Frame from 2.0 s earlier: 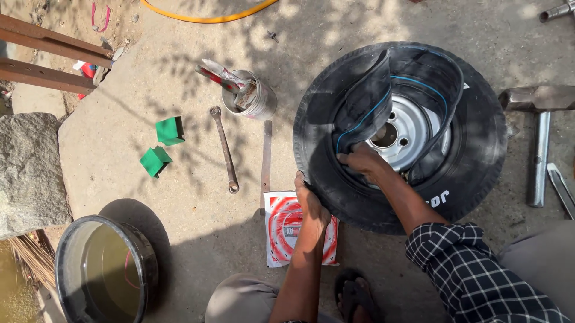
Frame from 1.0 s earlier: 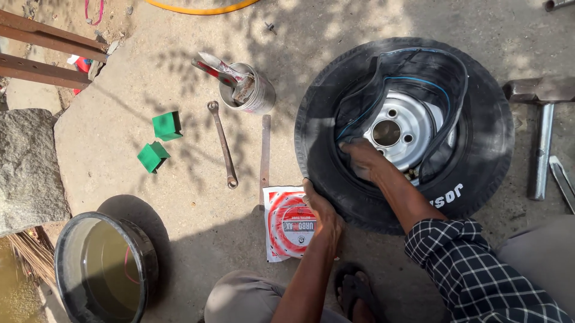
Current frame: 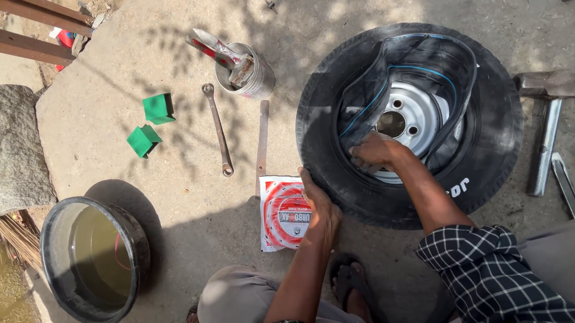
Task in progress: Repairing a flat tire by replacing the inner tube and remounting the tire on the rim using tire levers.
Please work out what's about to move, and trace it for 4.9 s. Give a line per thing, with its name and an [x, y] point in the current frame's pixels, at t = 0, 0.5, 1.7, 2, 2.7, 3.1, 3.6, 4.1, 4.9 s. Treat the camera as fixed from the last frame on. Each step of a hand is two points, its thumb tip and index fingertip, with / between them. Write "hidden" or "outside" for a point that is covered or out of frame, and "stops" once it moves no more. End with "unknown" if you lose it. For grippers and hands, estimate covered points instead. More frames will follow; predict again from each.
black Eurogrip tire on silver rim: [409, 127] [424, 131] [428, 144] [407, 142] [404, 140] [402, 132] [403, 135] stops
black inner tube with blue stripe: [395, 86] [404, 91] [387, 119] [363, 141] [366, 138] [369, 127] [373, 126] stops
left hand: [298, 170]/[318, 168] [318, 193]/[336, 190] [326, 183]/[324, 183] [314, 170]/[294, 172] [300, 139]/[284, 144] [289, 141]/[301, 153] [296, 134]/[307, 148] [299, 134]/[307, 152] [297, 130]/[302, 153]
right hand: [350, 149]/[353, 157] [360, 163]/[371, 176] [365, 151]/[377, 142] [359, 172]/[372, 152] [354, 176]/[386, 147] [353, 173]/[389, 151] [354, 171]/[365, 169] [367, 165]/[370, 169] [364, 179]/[377, 183]

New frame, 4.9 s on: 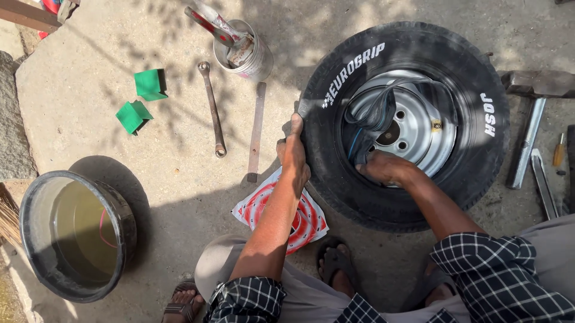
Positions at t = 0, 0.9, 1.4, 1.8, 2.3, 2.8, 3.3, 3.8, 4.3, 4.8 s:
left hand: [295, 112]/[297, 136] [299, 119]/[301, 140] [299, 123]/[290, 148] [301, 124]/[285, 147] [302, 124]/[288, 145] [300, 129]/[290, 150] [300, 128]/[293, 147] [298, 133]/[291, 155] [300, 129]/[296, 148] [299, 125]/[293, 147]
right hand: [357, 166]/[369, 170] [365, 129]/[379, 126] [370, 114]/[372, 120] [357, 140]/[354, 131] [357, 153]/[354, 133] [352, 158]/[353, 151] [353, 162]/[356, 152] [354, 164]/[358, 166] [356, 166]/[365, 171] [365, 186]/[374, 183]

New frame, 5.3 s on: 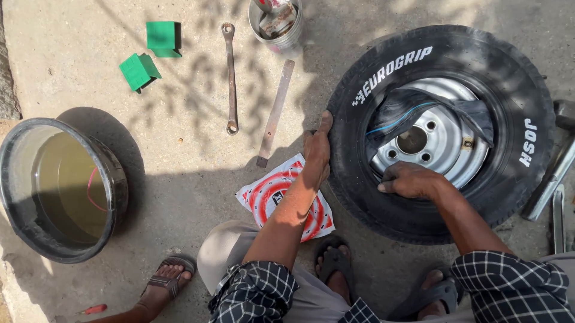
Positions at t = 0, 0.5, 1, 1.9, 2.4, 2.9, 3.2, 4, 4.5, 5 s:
black Eurogrip tire on silver rim: [440, 134] [434, 152] [422, 151] [428, 151] [430, 142] [427, 148] [428, 153] [422, 152] [417, 148] [424, 143]
black inner tube with blue stripe: [404, 109] [416, 122] [453, 132] [457, 126] [432, 109] [426, 111] [423, 121] [411, 115] [356, 140] [394, 136]
left hand: [327, 114]/[315, 135] [360, 94]/[328, 88] [447, 76]/[447, 84] [410, 66]/[419, 70] [409, 69]/[422, 69] [384, 75]/[398, 74] [383, 72]/[399, 76] [377, 79]/[386, 76] [381, 76]/[389, 83] [378, 65]/[396, 69]
right hand: [379, 188]/[386, 185] [444, 148]/[468, 134] [419, 155]/[435, 135] [427, 146]/[442, 124] [400, 127]/[420, 105] [401, 134]/[417, 105] [414, 135]/[430, 107] [382, 139]/[410, 109] [378, 132]/[393, 103] [378, 137]/[401, 112]

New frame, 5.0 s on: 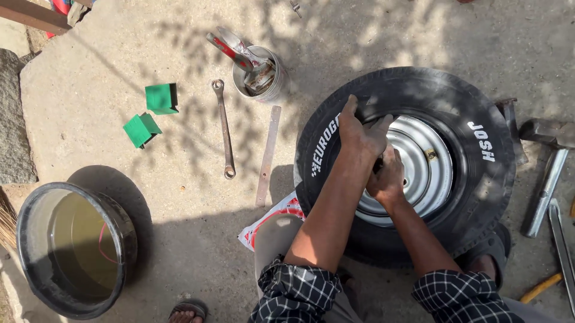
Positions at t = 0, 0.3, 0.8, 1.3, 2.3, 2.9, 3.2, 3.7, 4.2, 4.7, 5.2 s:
black Eurogrip tire on silver rim: [405, 167] [411, 173] [407, 176] [407, 177] [412, 182] [410, 174] [406, 178] [407, 173] stops
black inner tube with blue stripe: [377, 161] [361, 162] [355, 173] [353, 179] [362, 150] [359, 156] hidden hidden hidden hidden hidden
left hand: [350, 99]/[369, 100] [298, 89]/[309, 91] [310, 116]/[313, 127] [311, 124]/[305, 135] [322, 128]/[302, 135] [323, 130]/[306, 136] [320, 132]/[304, 139] [318, 130]/[302, 141] [318, 132]/[304, 141] [315, 132]/[305, 142] [321, 130]/[314, 142]
right hand: [362, 164]/[381, 138] [346, 160]/[381, 138] [358, 153]/[363, 141] [355, 151]/[354, 145] [374, 123]/[344, 140] [376, 141]/[348, 147] [359, 141]/[341, 147] [350, 169]/[349, 170] [359, 138]/[355, 129] [347, 180]/[349, 185] [358, 167]/[364, 174]

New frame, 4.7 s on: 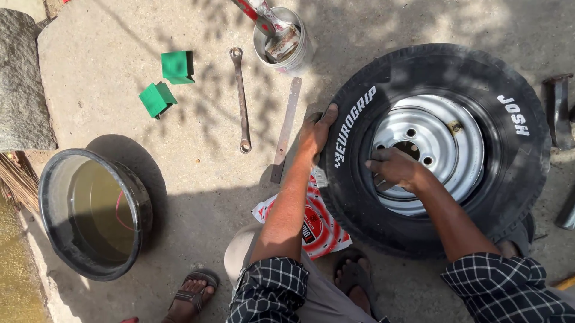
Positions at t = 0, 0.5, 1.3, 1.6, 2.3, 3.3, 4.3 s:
black Eurogrip tire on silver rim: [435, 151] [434, 147] [422, 146] [413, 160] [421, 156] [418, 141] [435, 124]
left hand: [334, 106]/[321, 117] [340, 104]/[330, 117] [363, 125]/[340, 66] [398, 100]/[402, 55] [360, 140]/[350, 84] [355, 126]/[331, 73] [344, 92]/[328, 102]
right hand: [365, 158]/[366, 163] [377, 145]/[384, 152] [471, 159]/[556, 126] [469, 192]/[521, 191] [471, 173]/[557, 141] [460, 168]/[545, 131] [392, 165]/[401, 122]

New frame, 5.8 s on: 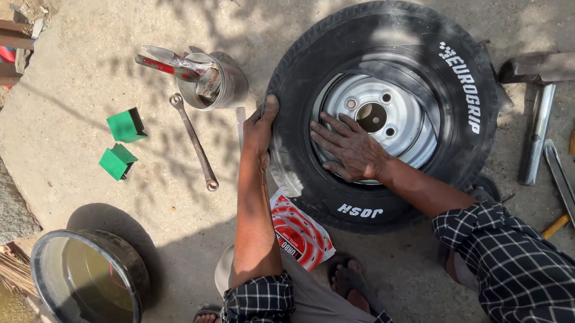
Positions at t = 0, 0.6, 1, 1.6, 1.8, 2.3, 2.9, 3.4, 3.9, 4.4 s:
black Eurogrip tire on silver rim: [382, 117] [384, 118] [383, 121] [386, 122] [384, 113] [383, 119] [378, 126] [391, 114] [392, 110] [389, 106]
black inner tube with blue stripe: [406, 83] [406, 83] [406, 83] [406, 83] [406, 83] [406, 83] [406, 83] [406, 83] [414, 65] [408, 64]
left hand: [273, 99]/[273, 108] [274, 95]/[274, 103] [271, 96]/[275, 108] [273, 96]/[274, 104] [272, 97]/[273, 104] [273, 96]/[271, 104] [275, 80]/[277, 90] [390, 104]/[387, 92] [438, 118]/[435, 99] [444, 113]/[438, 91]
right hand: [324, 169]/[314, 135] [312, 147]/[310, 121] [306, 134]/[305, 102] [310, 110]/[320, 73] [316, 102]/[326, 69] [328, 117]/[338, 80] [334, 145]/[332, 114] [469, 22]/outside [508, 26]/[491, 46] [500, 26]/[491, 35]

